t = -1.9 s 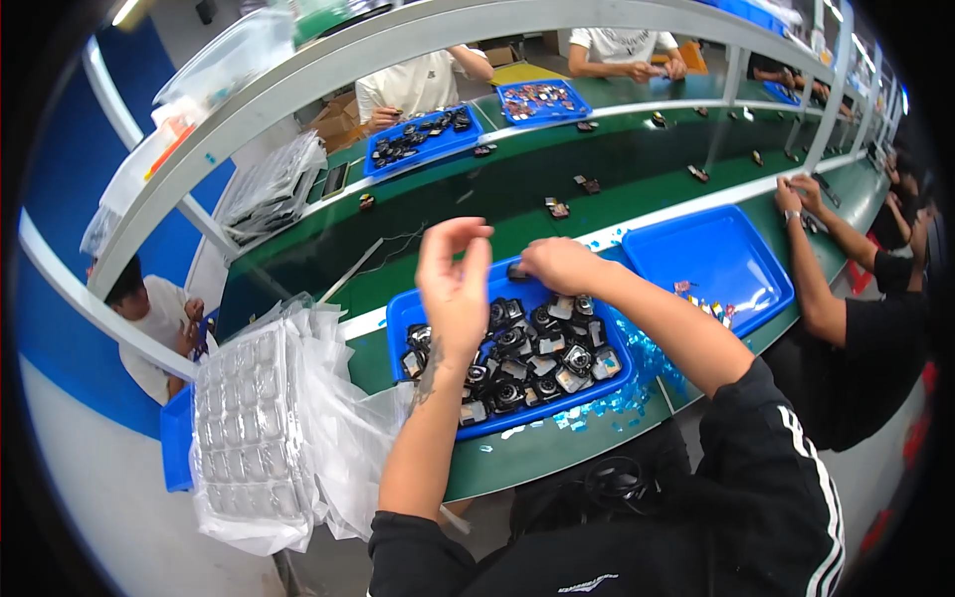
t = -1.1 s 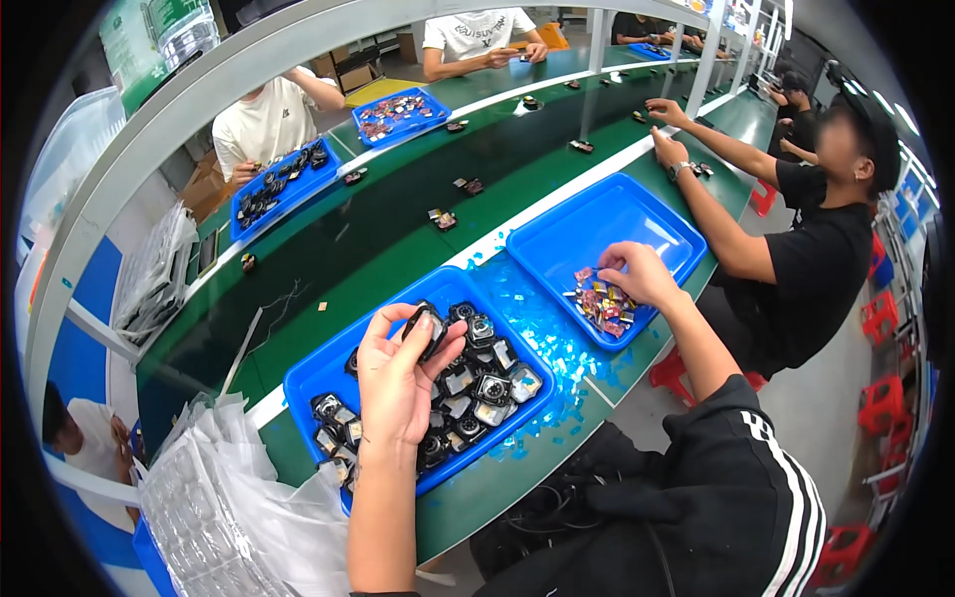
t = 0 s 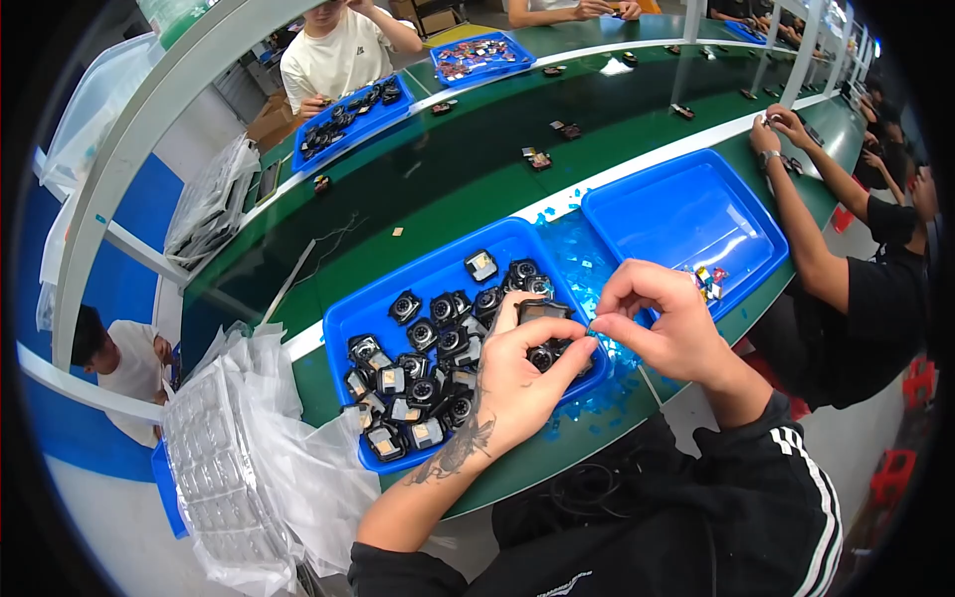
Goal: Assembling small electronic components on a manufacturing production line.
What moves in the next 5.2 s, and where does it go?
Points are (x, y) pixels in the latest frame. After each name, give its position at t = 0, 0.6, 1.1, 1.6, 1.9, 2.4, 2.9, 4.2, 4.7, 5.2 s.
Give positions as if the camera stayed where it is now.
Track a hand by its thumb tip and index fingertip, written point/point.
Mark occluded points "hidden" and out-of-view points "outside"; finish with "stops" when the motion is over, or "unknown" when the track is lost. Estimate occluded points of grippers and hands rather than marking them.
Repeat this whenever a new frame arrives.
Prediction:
black smartwatch case: (543, 313) (532, 303) (545, 299) (555, 302) (536, 288) (556, 288) (556, 290) (560, 300) (572, 314) (575, 318)
red circuit board with battery: (588, 333) (575, 316) (597, 325) (582, 341) (581, 324) (581, 332) (575, 325) (586, 321) (575, 337) (579, 327)
left hand: (588, 348)/(582, 336) (577, 327)/(572, 317) (562, 316)/(564, 297) (560, 319)/(548, 271) (533, 303)/(523, 268) (553, 320)/(547, 267) (557, 323)/(548, 271) (567, 330)/(578, 297) (576, 332)/(588, 312) (576, 334)/(587, 315)
right hand: (598, 325)/(608, 321) (611, 275)/(604, 260) (609, 307)/(607, 296) (574, 313)/(571, 299) (583, 305)/(578, 291) (577, 310)/(575, 299) (574, 304)/(575, 299) (599, 321)/(594, 306) (606, 310)/(599, 302) (599, 321)/(600, 306)

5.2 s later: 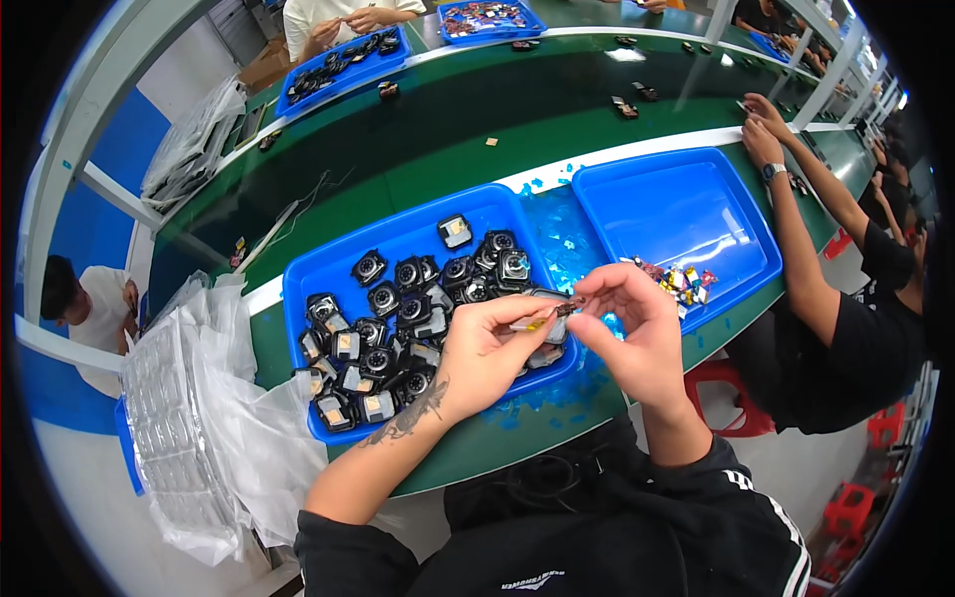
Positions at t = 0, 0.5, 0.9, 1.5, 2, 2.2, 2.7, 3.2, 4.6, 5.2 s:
black smartwatch case: (551, 303) (544, 286) (540, 284) (539, 285) (514, 140) (509, 146) (534, 136) stops
red circuit board with battery: (554, 313) (537, 303) (539, 301) (527, 301) (505, 144) (501, 147) (526, 134) stops
black smartwatch case: (455, 231) (455, 231) (455, 231) (455, 231) (455, 231) (455, 231) (449, 238) (499, 244) (516, 279) (535, 325)
red circuit board with battery: hidden hidden hidden hidden hidden hidden hidden hidden (677, 229) (612, 301)
left hand: (550, 320)/(564, 301) (540, 311)/(537, 252) (540, 307)/(530, 251) (535, 307)/(533, 261) (391, 313)/(366, 256) outside unknown
right hand: (576, 311)/(580, 294) (559, 301)/(577, 267) (560, 307)/(575, 256) (549, 306)/(557, 263) (522, 149)/(529, 127) (516, 150)/(523, 125) (468, 236)/(474, 219) (502, 242)/(507, 226) (676, 216)/(674, 216) (632, 258)/(618, 237)

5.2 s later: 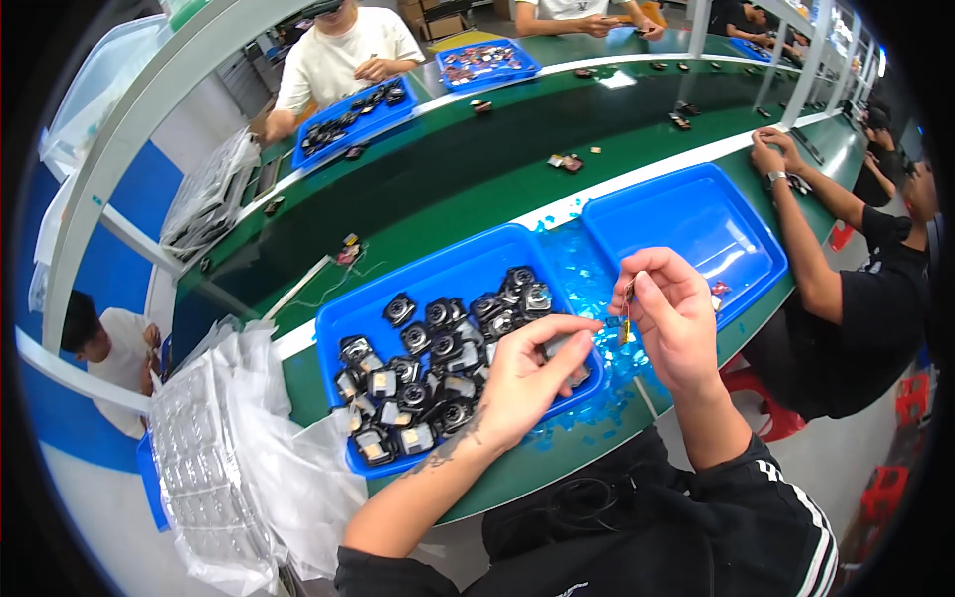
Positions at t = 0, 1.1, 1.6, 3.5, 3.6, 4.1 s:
black smartwatch case: (558, 345) (532, 323) (517, 306) (553, 298) (551, 296) (518, 281)
red circuit board with battery: (625, 318) (576, 351) (553, 334) (563, 346) (563, 345) (548, 323)
left hand: (587, 341)/(591, 320) (574, 341)/(571, 323) (553, 316)/(563, 309) (548, 332)/(542, 271) (546, 331)/(542, 271) (526, 315)/(528, 275)
right hand: (638, 276)/(624, 259) (579, 317)/(584, 304) (585, 281)/(571, 264) (556, 304)/(580, 285) (558, 300)/(583, 279) (578, 330)/(580, 313)

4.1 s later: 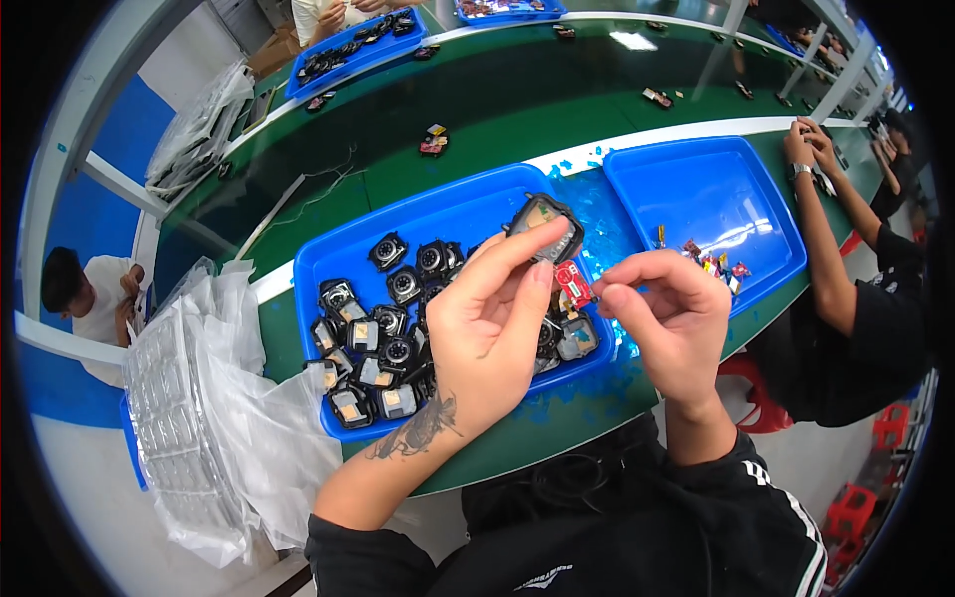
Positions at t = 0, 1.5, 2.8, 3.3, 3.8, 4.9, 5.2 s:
black smartwatch case: (546, 228) (570, 250) (442, 110) (440, 144) (563, 107) stops
red circuit board with battery: (571, 284) (583, 274) (436, 123) (430, 147) (554, 107) stops
black smartwatch case: (388, 251) (388, 251) (388, 251) (388, 251) (369, 235) (522, 248) (515, 250)
red circuit board with battery: hidden hidden hidden hidden hidden (688, 254) (723, 229)
left hand: (547, 271)/(554, 223) (568, 300)/(576, 244) (281, 385)/(220, 349) unknown
right hand: (603, 296)/(608, 276) (590, 283)/(609, 240) (491, 135)/(501, 102) (476, 146)/(487, 120) (389, 261)/(381, 251) (700, 257)/(706, 251) (734, 223)/(727, 217)

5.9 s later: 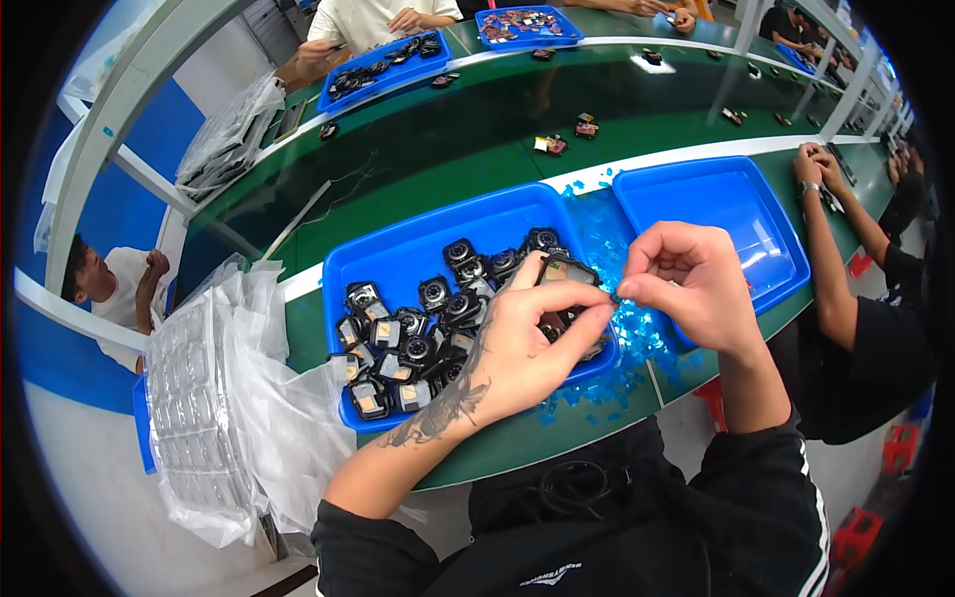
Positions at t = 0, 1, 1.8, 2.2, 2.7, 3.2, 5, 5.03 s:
black smartwatch case: (567, 275) (564, 272) (532, 264) (552, 241) (577, 249) (578, 254) (588, 287) (588, 286)
red circuit board with battery: (609, 304) (593, 328) (579, 315) (596, 324) (596, 297) (580, 315) (590, 301) (591, 304)
left hand: (596, 311)/(607, 293) (590, 304)/(602, 302) (571, 282)/(557, 238) (559, 273)/(553, 231) (577, 291)/(574, 246) (573, 301)/(573, 254) (586, 312)/(594, 293) (586, 310)/(594, 289)
right hand: (619, 286)/(632, 279) (606, 294)/(591, 271) (592, 307)/(581, 290) (607, 297)/(597, 271) (593, 275)/(595, 265) (587, 277)/(594, 271) (616, 294)/(614, 281) (614, 293)/(615, 279)

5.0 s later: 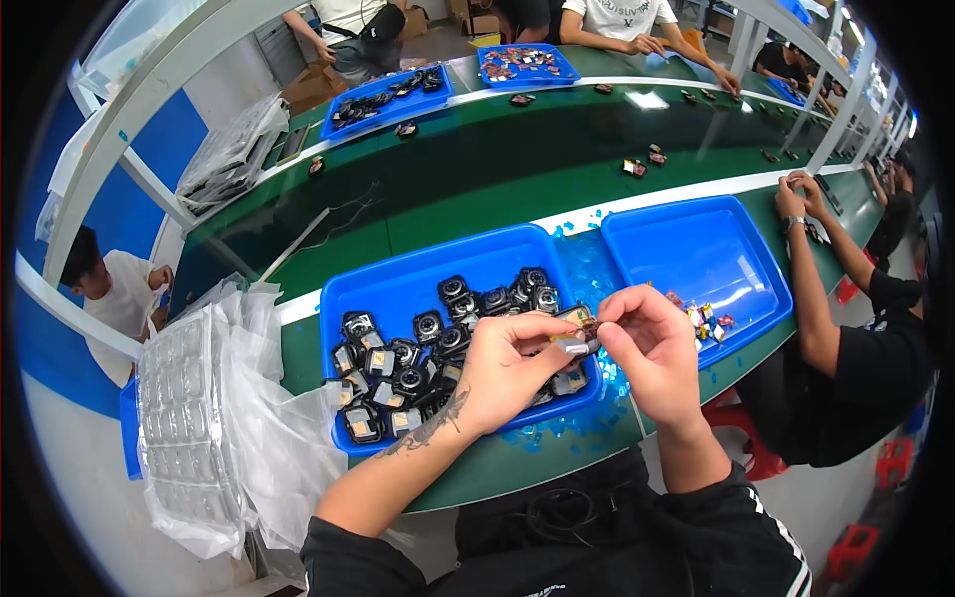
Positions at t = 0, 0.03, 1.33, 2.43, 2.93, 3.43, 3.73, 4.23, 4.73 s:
black smartwatch case: (576, 322) (576, 322) (548, 189) (557, 178) stops
red circuit board with battery: (577, 336) (579, 338) (545, 193) (558, 171) stops
black smartwatch case: hidden hidden hidden (471, 295) (529, 302) (465, 272) (498, 292) (483, 291) (526, 277)
red circuit board with battery: hidden hidden hidden hidden hidden hidden (678, 264) (659, 248) (606, 315)
left hand: (574, 346)/(582, 328) (574, 344)/(582, 324) (569, 343)/(573, 286) (566, 458)/(587, 420) (501, 250)/(545, 267) (484, 258)/(479, 253) (505, 274)/(499, 273) (498, 277)/(496, 271) (578, 325)/(568, 279)
right hand: (602, 329)/(601, 317) (600, 328)/(602, 314) (550, 193)/(550, 169) (470, 311)/(466, 274) (534, 325)/(525, 281) (677, 286)/(671, 268) (673, 274)/(666, 253) (665, 268)/(678, 257) (637, 292)/(631, 291)

